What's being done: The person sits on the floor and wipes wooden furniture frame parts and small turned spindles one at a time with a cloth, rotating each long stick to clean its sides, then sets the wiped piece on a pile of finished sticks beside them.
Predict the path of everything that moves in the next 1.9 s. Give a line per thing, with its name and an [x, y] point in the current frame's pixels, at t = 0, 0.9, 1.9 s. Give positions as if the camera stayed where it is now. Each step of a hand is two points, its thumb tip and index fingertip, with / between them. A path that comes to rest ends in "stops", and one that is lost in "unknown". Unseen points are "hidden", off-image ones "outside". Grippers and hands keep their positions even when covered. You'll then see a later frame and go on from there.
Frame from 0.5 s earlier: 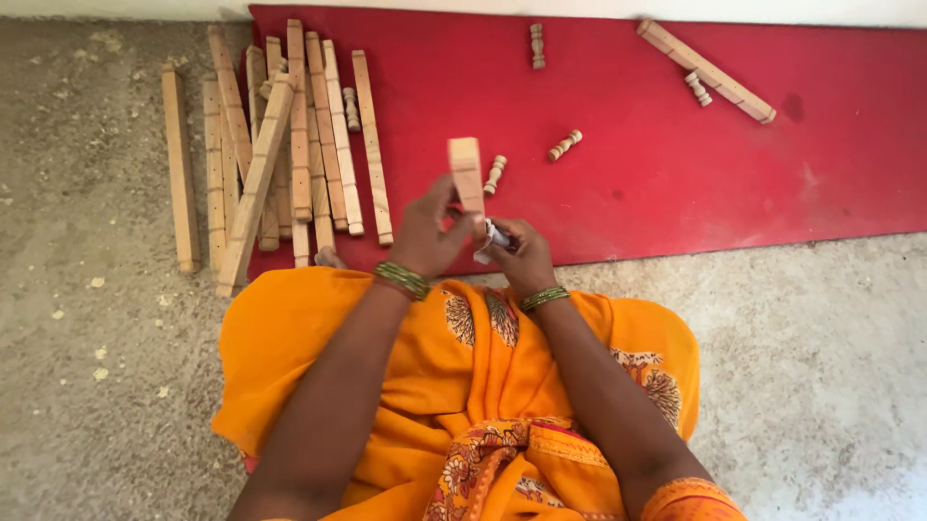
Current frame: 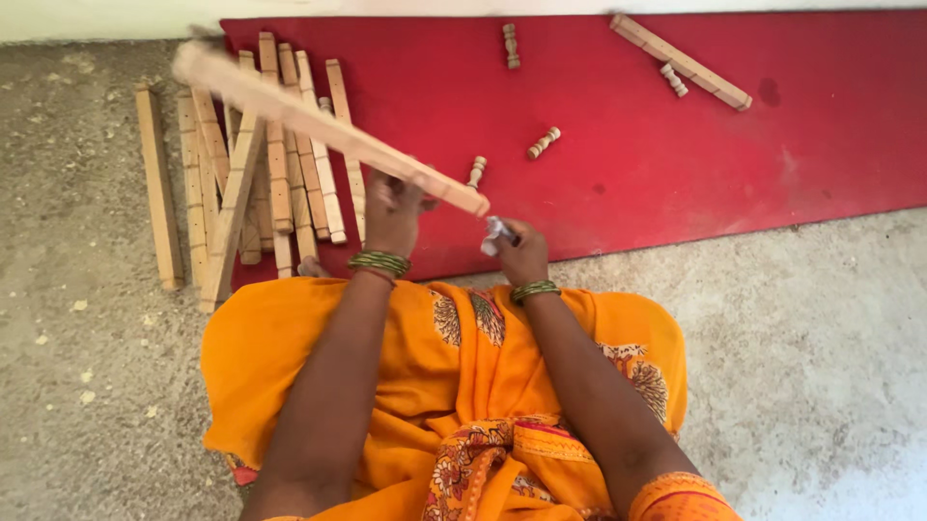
long grooved wooden stick: [336, 133] [378, 144] [371, 102]
small white cloth: [495, 234] [482, 233] [568, 222]
left hand: [425, 176]/[418, 169] [463, 216]/[455, 193] [401, 202]/[374, 177]
right hand: [491, 233]/[491, 219] [483, 230]/[481, 225] [570, 213]/[567, 207]

